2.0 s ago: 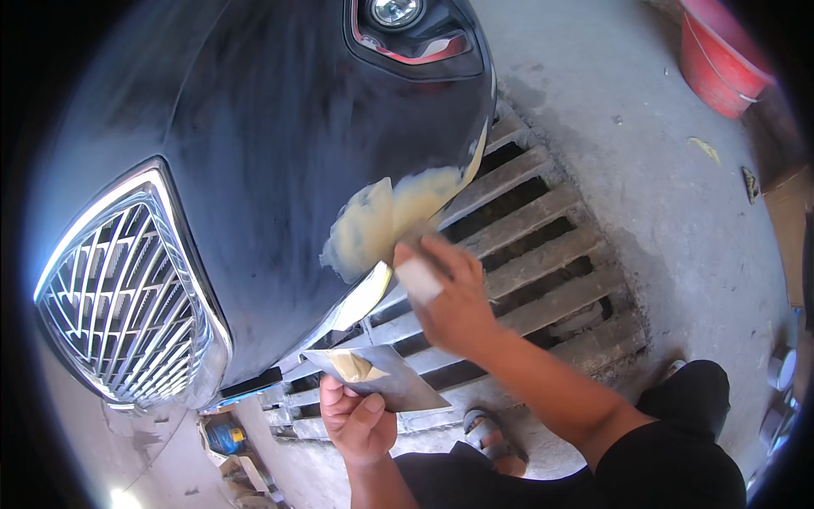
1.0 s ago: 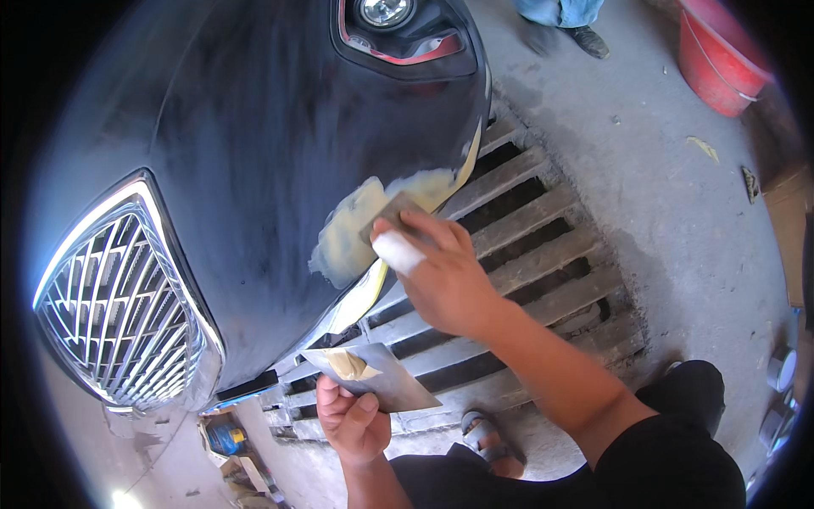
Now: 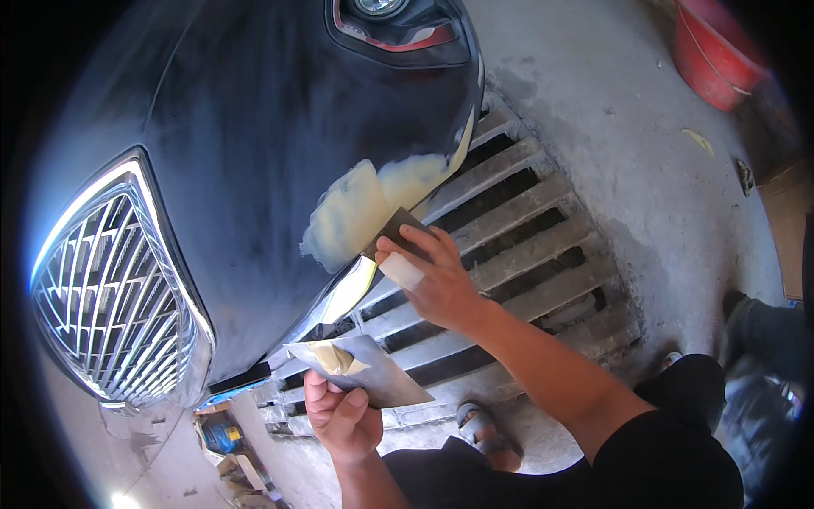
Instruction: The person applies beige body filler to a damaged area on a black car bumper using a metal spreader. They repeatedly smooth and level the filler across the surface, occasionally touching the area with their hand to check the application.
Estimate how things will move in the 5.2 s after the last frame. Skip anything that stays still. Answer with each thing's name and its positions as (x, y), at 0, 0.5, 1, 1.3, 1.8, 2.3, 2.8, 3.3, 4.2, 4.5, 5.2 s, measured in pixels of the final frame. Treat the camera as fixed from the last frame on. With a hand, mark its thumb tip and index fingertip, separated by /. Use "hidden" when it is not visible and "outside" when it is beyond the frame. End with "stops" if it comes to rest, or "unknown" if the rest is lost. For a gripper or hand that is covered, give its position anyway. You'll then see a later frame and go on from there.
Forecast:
metal spreader blade: (398, 239) (390, 246) (409, 222) (420, 232) (415, 233) (413, 229) (409, 247) (388, 290) (393, 173) (398, 166) (406, 186)
metal plate with blob of beige filler: (360, 372) (356, 371) (357, 359) (358, 345) (356, 344) (356, 345) (352, 340) (357, 316) (343, 320) stops
left hand: (359, 402)/(327, 355) (358, 403)/(324, 354) (355, 392)/(326, 344) (357, 377)/(326, 333) (353, 378)/(324, 333) (353, 380)/(324, 335) (352, 371)/(323, 330) (367, 346)/(339, 309) (354, 352)/(319, 322) (358, 351)/(323, 320) (352, 350)/(316, 320)
right hand: (410, 275)/(381, 258) (401, 288)/(370, 267) (415, 261)/(387, 234) (428, 269)/(399, 243) (424, 276)/(397, 251) (420, 271)/(401, 243) (420, 286)/(394, 259) (418, 336)/(385, 313) (409, 225)/(395, 200) (414, 222)/(393, 187) (418, 234)/(403, 211)

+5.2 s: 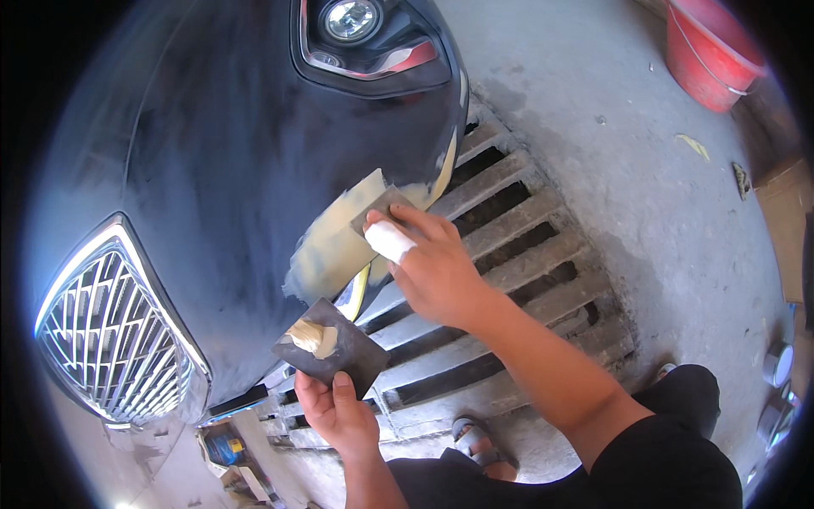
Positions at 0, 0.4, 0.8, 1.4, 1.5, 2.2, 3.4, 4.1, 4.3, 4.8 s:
metal spreader blade: (387, 218) (401, 252) (421, 241) (416, 218) (423, 195) (418, 189) (410, 284) (360, 235) (359, 277) (400, 180)
metal plate with blob of beige filler: (331, 349) (329, 352) (329, 351) (337, 344) (339, 344) (342, 341) (322, 351) (301, 386) (298, 387) (297, 393)
left hand: (340, 378)/(305, 350) (338, 383)/(303, 354) (337, 381)/(300, 352) (345, 373)/(311, 344) (347, 374)/(312, 345) (350, 370)/(315, 342) (331, 385)/(285, 353) (310, 414)/(267, 392) (308, 415)/(262, 394) (308, 422)/(261, 398)
right hand: (400, 265)/(384, 243) (408, 290)/(390, 269) (423, 283)/(411, 253) (423, 259)/(410, 228) (430, 240)/(423, 214) (427, 235)/(420, 211) (436, 325)/(413, 286) (357, 285)/(356, 267) (362, 325)/(352, 299) (396, 212)/(408, 189)

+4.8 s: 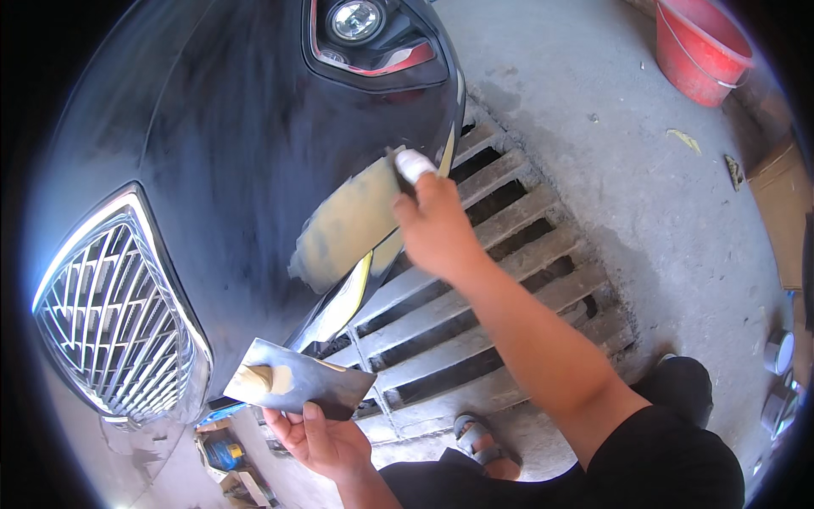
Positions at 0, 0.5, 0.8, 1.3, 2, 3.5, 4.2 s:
metal spreader blade: (401, 172) (387, 255) (418, 199) (412, 249) (433, 263) (458, 221) (447, 206)
metal plate with blob of beige filler: (299, 380) (297, 373) (296, 376) (288, 383) (324, 336) (217, 216) (251, 227)
left hand: (310, 409)/(262, 386) (303, 402)/(261, 379) (303, 404)/(260, 382) (295, 410)/(252, 389) (337, 369)/(291, 345) (207, 271)/(184, 212) (227, 269)/(224, 209)
right hand: (398, 201)/(408, 181) (384, 293)/(389, 251) (412, 224)/(417, 208) (407, 273)/(419, 245) (440, 300)/(426, 253) (452, 187)/(447, 186) (438, 179)/(441, 180)

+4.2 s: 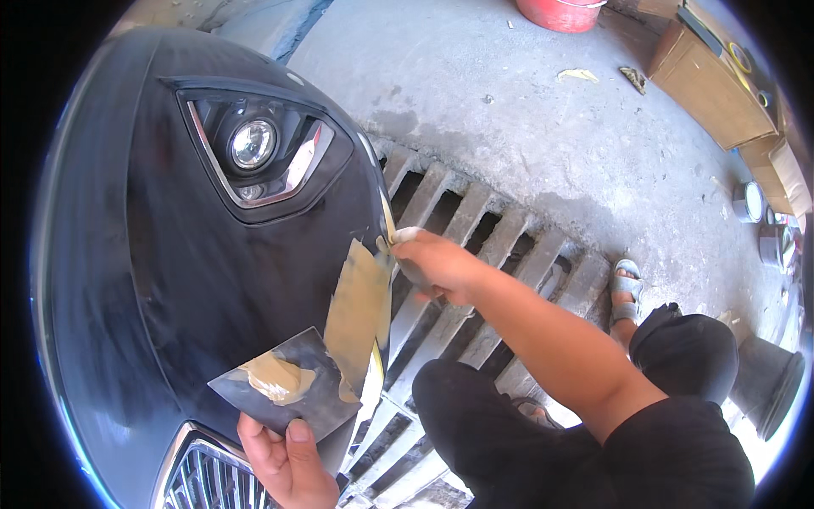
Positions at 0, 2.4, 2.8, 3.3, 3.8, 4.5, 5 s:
metal spreader blade: (411, 265) (398, 279) (407, 283) (396, 294) (381, 316) (407, 307) (413, 257)
metal plate with blob of beige filler: (286, 386) (266, 385) (252, 389) (239, 393) (239, 393) (273, 363) (283, 388)
left hand: (292, 427)/(253, 382) (271, 424)/(226, 382) (254, 424)/(212, 383) (240, 426)/(201, 383) (239, 427)/(203, 382) (280, 410)/(233, 354) (286, 426)/(243, 372)
right hand: (394, 250)/(393, 242) (401, 302)/(393, 277) (411, 308)/(400, 276) (405, 325)/(393, 297) (394, 356)/(381, 330) (416, 342)/(405, 304) (397, 238)/(392, 241)

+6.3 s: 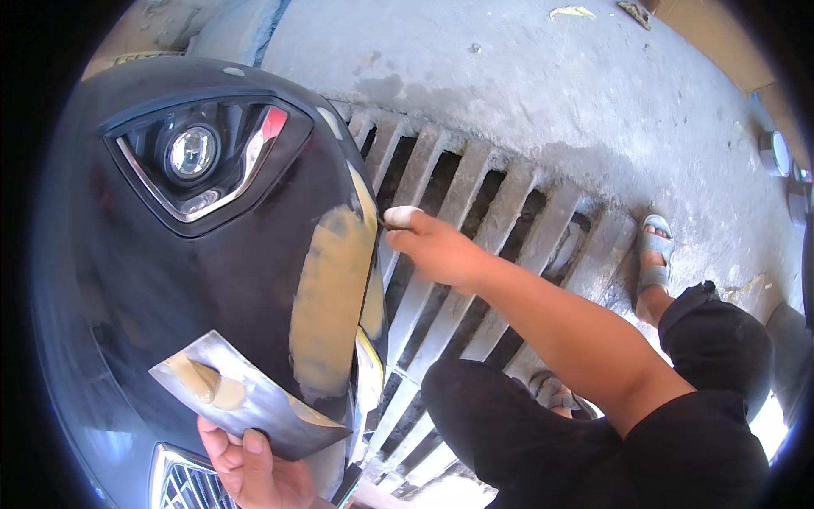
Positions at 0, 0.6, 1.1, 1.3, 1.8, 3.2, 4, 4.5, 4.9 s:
metal spreader blade: (396, 229) (390, 260) (387, 271) (357, 339) (352, 357) (393, 336) (467, 310) (462, 319) (499, 245)
metal plate with blob of beige filler: (246, 397) (223, 406) (215, 409) (216, 410) (215, 411) (243, 405) (290, 382) (367, 331) (413, 241)
left hand: (249, 437)/(211, 380) (220, 439)/(185, 394) (211, 444)/(182, 399) (212, 443)/(181, 395) (210, 444)/(187, 402) (245, 443)/(204, 394) (303, 422)/(266, 376) (375, 361)/(334, 328) (375, 307)/(330, 277)
right hand: (386, 244)/(384, 229) (393, 290)/(385, 263) (392, 308)/(384, 277) (371, 379)/(361, 351) (368, 393)/(359, 380) (414, 376)/(389, 327) (488, 311)/(472, 243) (474, 339)/(457, 273) (508, 259)/(493, 205)

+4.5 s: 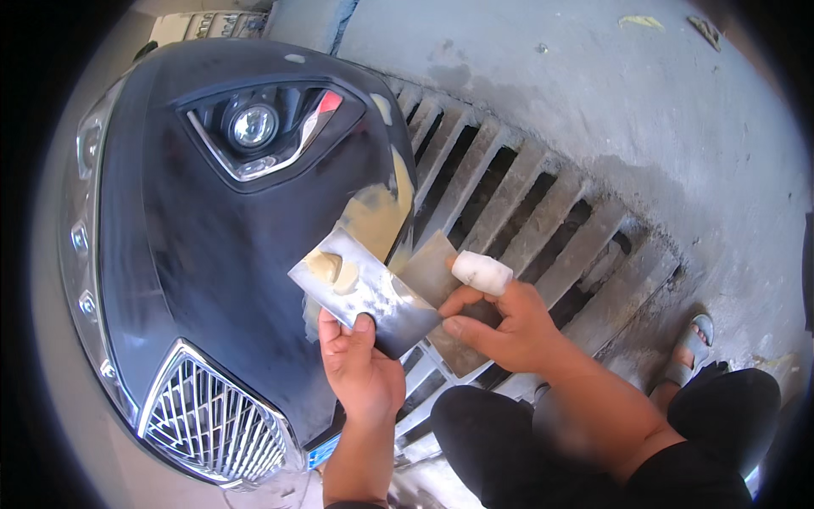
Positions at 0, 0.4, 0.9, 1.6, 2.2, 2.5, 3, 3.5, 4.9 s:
metal spreader blade: (448, 303) (501, 245) (559, 204) (548, 209) (544, 211) (555, 208) (549, 216) (554, 220) (565, 216)
metal plate with blob of beige filler: (365, 293) (416, 226) (510, 155) (506, 160) (505, 165) (522, 163) (517, 174) (523, 180) (541, 175)
left hand: (363, 318)/(340, 284) (372, 274)/(344, 243) (390, 231)/(366, 175) (355, 289)/(331, 237) (378, 240)/(367, 184) (365, 279)/(343, 233) unknown
right hand: (455, 324)/(452, 261) (505, 259)/(506, 206) (557, 207)/(564, 165) (550, 207)/(554, 164) (548, 207)/(549, 167) (570, 205)/(562, 164) (563, 210)/(558, 167) (571, 212)/(560, 172) (585, 207)/(577, 165)

